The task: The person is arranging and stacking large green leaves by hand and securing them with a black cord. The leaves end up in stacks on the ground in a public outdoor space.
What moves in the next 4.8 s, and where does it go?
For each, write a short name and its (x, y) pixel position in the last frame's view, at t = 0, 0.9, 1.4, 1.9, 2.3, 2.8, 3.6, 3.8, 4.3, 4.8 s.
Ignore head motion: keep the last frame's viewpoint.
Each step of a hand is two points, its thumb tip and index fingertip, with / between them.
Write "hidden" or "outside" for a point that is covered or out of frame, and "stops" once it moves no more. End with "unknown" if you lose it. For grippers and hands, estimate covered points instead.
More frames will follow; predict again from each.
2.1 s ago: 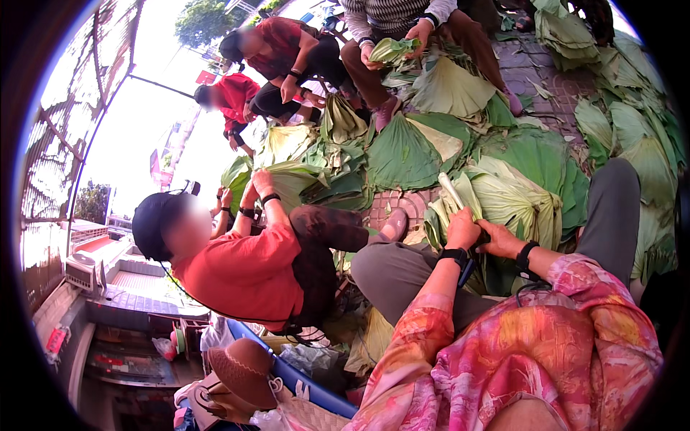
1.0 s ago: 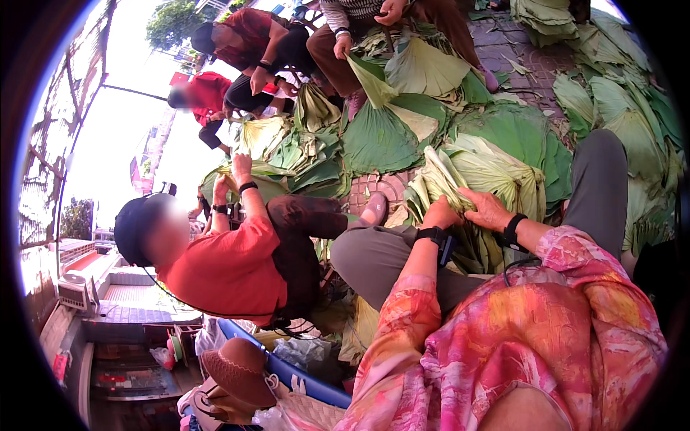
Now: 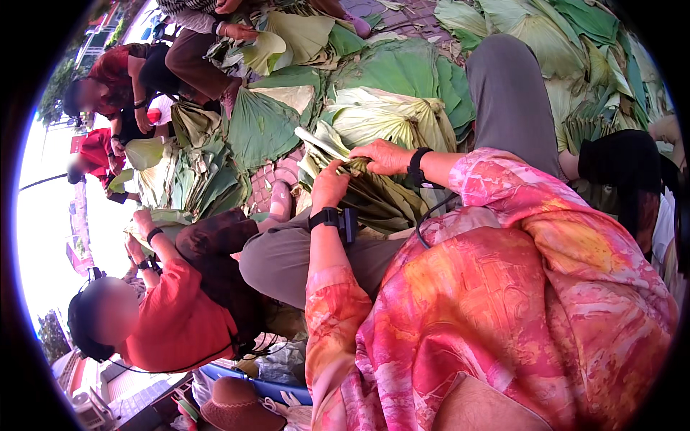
bundle of folded lotus leaves: (369, 156) (372, 158) (374, 156) (373, 160) (377, 152) (378, 156) (380, 148) (377, 152) (375, 150) (375, 158)
black cord: hidden (370, 149) (369, 148) (368, 147) (368, 146) (363, 146) (374, 147) (372, 136) (372, 124) (352, 137)
left hand: (347, 175)/(340, 162) (335, 177)/(335, 173) (347, 169)/(337, 152) (349, 169)/(337, 144) (341, 166)/(338, 150) (339, 160)/(337, 146) (359, 171)/(350, 164) (356, 168)/(349, 164) (344, 142)/(347, 142) (335, 126)/(341, 128)
right hand: (371, 164)/(352, 157) (401, 118)/(389, 114) (364, 182)/(344, 148) (366, 159)/(360, 142) (400, 123)/(401, 111) (392, 142)/(388, 138) (371, 161)/(370, 149) (369, 157)/(367, 145) (370, 141)/(379, 133) (366, 139)/(349, 110)

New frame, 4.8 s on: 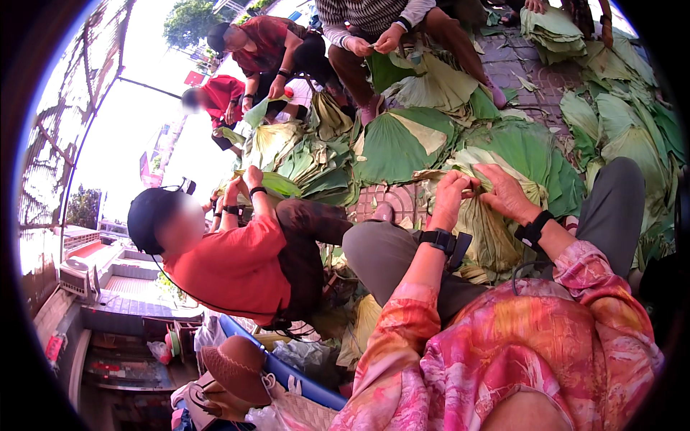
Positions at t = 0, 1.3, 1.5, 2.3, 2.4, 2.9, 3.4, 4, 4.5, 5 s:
bundle of folded lotus leaves: (485, 215) (481, 216) (487, 223) (493, 221) (491, 222) (492, 218) (458, 237) stops
black cord: (474, 191) (456, 183) (480, 177) (474, 188) (471, 187) (456, 193) (438, 199) (438, 205) (435, 205) (431, 210)
green lotus leaf with pale curled edges: hidden hidden hidden hidden hidden hidden hidden hidden (485, 211) (501, 193)
left hand: (465, 176)/(469, 180) (413, 179)/(403, 173) (477, 192)/(470, 178) (462, 191)/(465, 199) (459, 191)/(463, 199) (447, 185)/(451, 192) (455, 200)/(448, 206) (458, 210)/(450, 211) (461, 224)/(453, 209) (466, 221)/(461, 216)
right hand: (484, 197)/(479, 168) (490, 171)/(493, 181) (485, 165)/(492, 173) (541, 181)/(549, 191) (543, 182)/(552, 192) (527, 178)/(527, 184) (459, 235)/(462, 214) (469, 228)/(469, 221) (482, 215)/(480, 208) (495, 179)/(493, 175)

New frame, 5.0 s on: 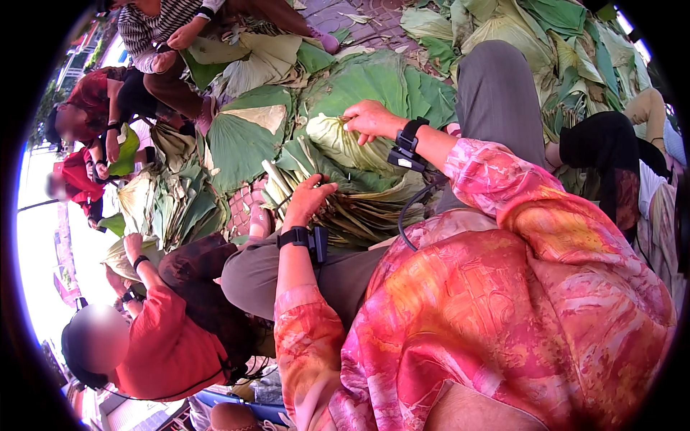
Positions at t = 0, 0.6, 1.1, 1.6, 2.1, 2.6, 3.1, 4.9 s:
green lotus leaf with pale curled edges: (350, 145) (339, 9) (380, 92) (380, 92) (380, 92) (380, 92) (380, 92) hidden
large green lotus leaf: hidden hidden hidden hidden (351, 174) (347, 136) (315, 15) (359, 101)
large green lotus leaf: hidden hidden hidden hidden hidden hidden (347, 163) (319, 15)
left hand: (335, 188)/(328, 184) (337, 184)/(329, 185) (334, 179)/(325, 178) (336, 180)/(321, 169) (345, 188)/(333, 183) (338, 188)/(329, 192) stops
right hand: (346, 128)/(343, 125) (363, 60)/(356, 50) (362, 169)/(354, 155) (346, 172)/(339, 170) (352, 176)/(344, 170) (345, 115)/(340, 107) (364, 36)/(352, 25) (348, 57)/(346, 50)

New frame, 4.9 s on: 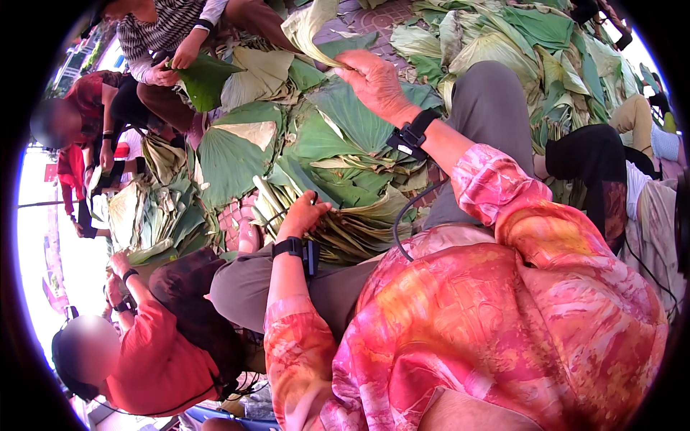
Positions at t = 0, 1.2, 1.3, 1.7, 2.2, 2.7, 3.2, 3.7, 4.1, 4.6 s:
bundle of folded lotus leaves: (332, 224) (307, 190) (311, 180) (313, 184) (325, 222) stops
large green lotus leaf: (315, 32) (356, 114) (356, 114) (356, 114) (356, 114) (356, 114) (356, 114) (356, 114) hidden hidden
large green lotus leaf: hidden hidden hidden hidden (327, 215) (330, 203) (345, 186) (303, 56) (372, 104) (348, 130)
left hand: (329, 205)/(320, 207) (317, 202)/(309, 195) (323, 201)/(313, 189) (331, 203)/(323, 197) (328, 210)/(321, 211) (335, 217)/(333, 201) (332, 217)/(326, 208) (332, 218)/(326, 209) (331, 214)/(327, 206) (330, 214)/(325, 198)
right hand: (341, 75)/(339, 68) (331, 216)/(327, 206) (333, 210)/(330, 203) (334, 204)/(330, 201) (349, 194)/(343, 191) (350, 197)/(345, 193) (348, 176)/(341, 165) (361, 61)/(350, 49) (378, 143)/(369, 136) (352, 215)/(344, 201)

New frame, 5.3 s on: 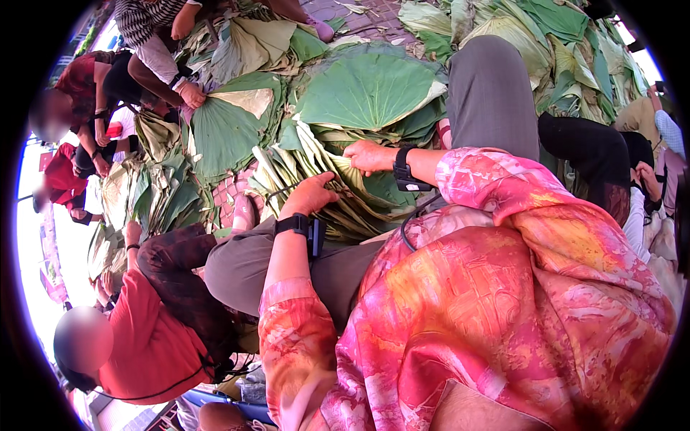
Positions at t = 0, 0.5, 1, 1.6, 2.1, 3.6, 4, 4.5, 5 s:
large green lotus leaf: (343, 170) (347, 165) (294, 39) (371, 87) (353, 59) (367, 86) stops
large green lotus leaf: hidden hidden hidden hidden hidden (352, 174) (349, 151) (333, 44) (367, 66)
right hand: (351, 164)/(346, 165) (352, 150)/(342, 149) (361, 39)/(347, 30) (378, 125)/(372, 122) (378, 95)/(374, 94) (354, 168)/(355, 170) (346, 124)/(341, 123) (383, 22)/(378, 13) (392, 42)/(386, 36)

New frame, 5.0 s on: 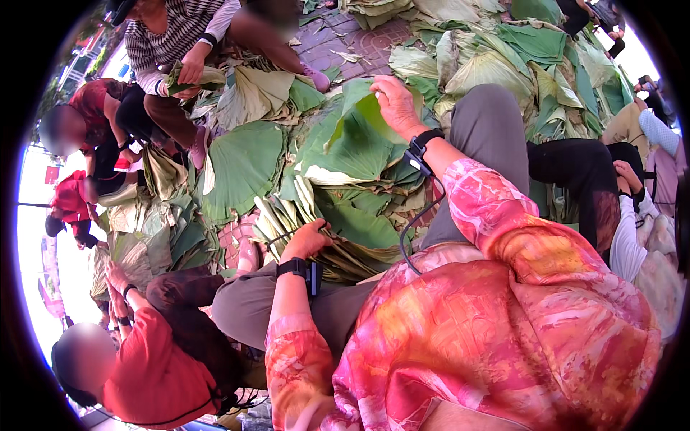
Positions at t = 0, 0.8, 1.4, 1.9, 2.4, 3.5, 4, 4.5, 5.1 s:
bundle of folded lotus leaves: (323, 245) (305, 243) (315, 225) (317, 218) (312, 234) (322, 245) (321, 245) (321, 246) (315, 247)
large green lotus leaf: (361, 116) (342, 129) (348, 139) (348, 139) (348, 139) (348, 139) hidden hidden hidden
large green lotus leaf: hidden hidden hidden hidden (348, 216) (296, 71) (359, 138) stops
large green lotus leaf: hidden hidden hidden hidden hidden hidden hidden (323, 210) (338, 215)
left hand: (330, 241)/(329, 229) (321, 246)/(321, 234) (321, 241)/(316, 236) (327, 240)/(324, 224) (327, 243)/(324, 233) stops
right hand: (380, 94)/(374, 89) (360, 152)/(360, 144) (337, 250)/(335, 240) (338, 232)/(336, 229) (347, 205)/(346, 204) (356, 83)/(349, 72) (367, 177)/(360, 169) (341, 237)/(340, 229) (345, 198)/(334, 193)

